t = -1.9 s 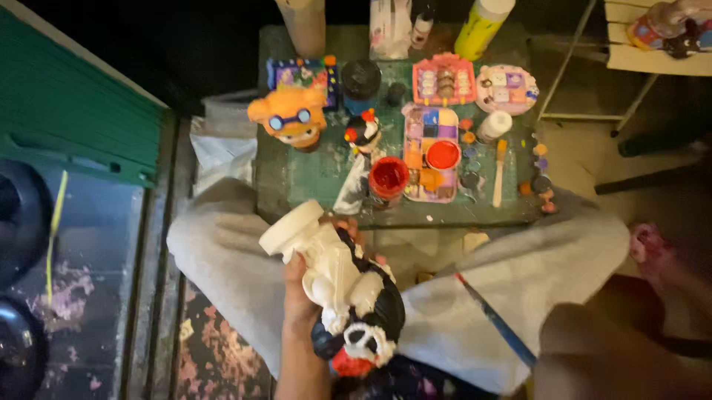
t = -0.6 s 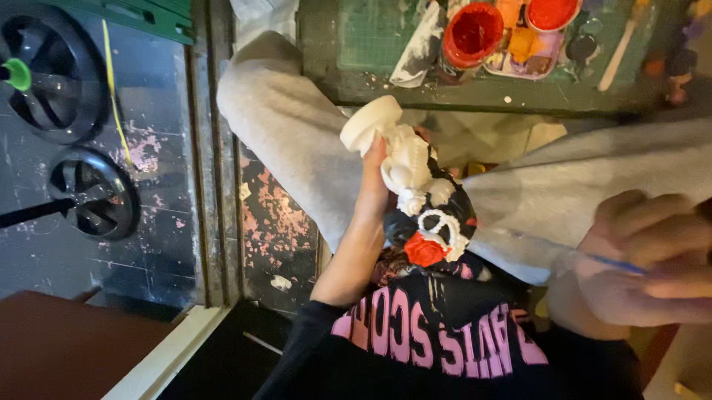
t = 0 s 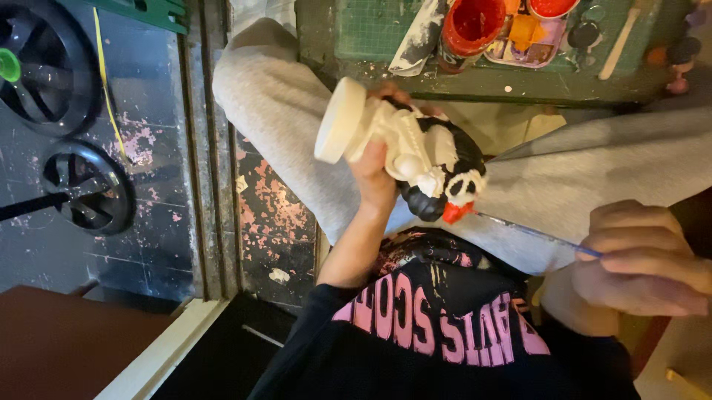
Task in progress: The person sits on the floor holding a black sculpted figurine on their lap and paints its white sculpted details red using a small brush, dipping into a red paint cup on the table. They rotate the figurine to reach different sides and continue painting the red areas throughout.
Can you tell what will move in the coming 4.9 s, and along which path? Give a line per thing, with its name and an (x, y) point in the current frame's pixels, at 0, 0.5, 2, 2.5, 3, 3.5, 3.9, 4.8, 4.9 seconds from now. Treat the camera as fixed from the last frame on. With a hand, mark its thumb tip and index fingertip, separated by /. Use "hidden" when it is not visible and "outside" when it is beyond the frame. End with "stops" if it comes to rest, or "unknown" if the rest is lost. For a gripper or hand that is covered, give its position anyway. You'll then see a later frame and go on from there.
black and white figurine with red rose: (409, 153) (395, 158) (435, 154) (462, 152) (506, 145) (494, 190) (500, 220) (435, 126) (432, 122)
thin blue paintbrush: (567, 244) (563, 228) (585, 128) (604, 108) (623, 101) (584, 122) (582, 130) (580, 231) (570, 223)
left hand: (379, 141)/(385, 93) (374, 186)/(348, 119) (353, 116)/(417, 101) (384, 121)/(447, 101) (364, 195)/(450, 151) (429, 234)/(478, 139) (454, 255)/(495, 162) (382, 152)/(455, 105) (377, 150)/(452, 102)
right hand: (697, 313)/(607, 257) (631, 268)/(589, 229) (454, 237)/(535, 162) (460, 216)/(542, 160) (538, 192)/(603, 130) (540, 232)/(576, 158) (556, 276)/(590, 177) (605, 264)/(580, 236) (601, 247)/(583, 223)

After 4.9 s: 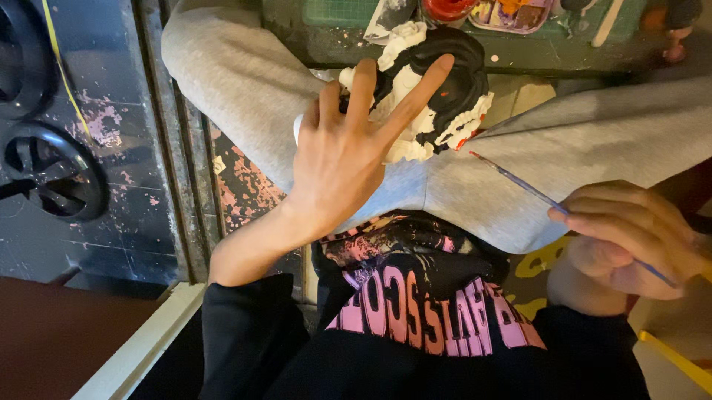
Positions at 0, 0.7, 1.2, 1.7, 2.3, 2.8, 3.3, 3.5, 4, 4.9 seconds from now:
black and white figurine with red rose: (414, 98) (409, 91) (416, 126) (419, 133) (422, 141) stops
thin blue paintbrush: (564, 211) (542, 193) (575, 217) (563, 208) (563, 207) (564, 205) (562, 208) (559, 215) (552, 213) (550, 215)
left hand: (353, 130)/(436, 74) (347, 124)/(434, 66) (363, 143)/(435, 77) (384, 163)/(434, 86) (388, 169)/(434, 97) (383, 169)/(435, 96) (391, 167)/(435, 93) (386, 169)/(434, 92) (390, 168)/(434, 89) (369, 157)/(445, 90)
right hand: (598, 239)/(578, 210) (561, 225)/(554, 194) (639, 225)/(597, 206) (623, 234)/(588, 204) (621, 238)/(584, 202) (622, 241)/(586, 202) (614, 243)/(573, 204) (605, 250)/(566, 212) (602, 246)/(564, 206) (586, 248)/(555, 203)

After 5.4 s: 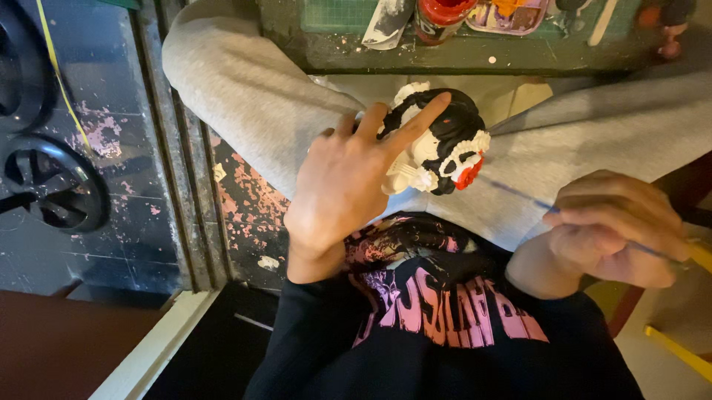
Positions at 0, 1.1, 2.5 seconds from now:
thin blue paintbrush: (562, 213) (524, 233) (563, 215)
right hand: (606, 254)/(570, 202) (534, 265)/(538, 224) (577, 258)/(568, 206)

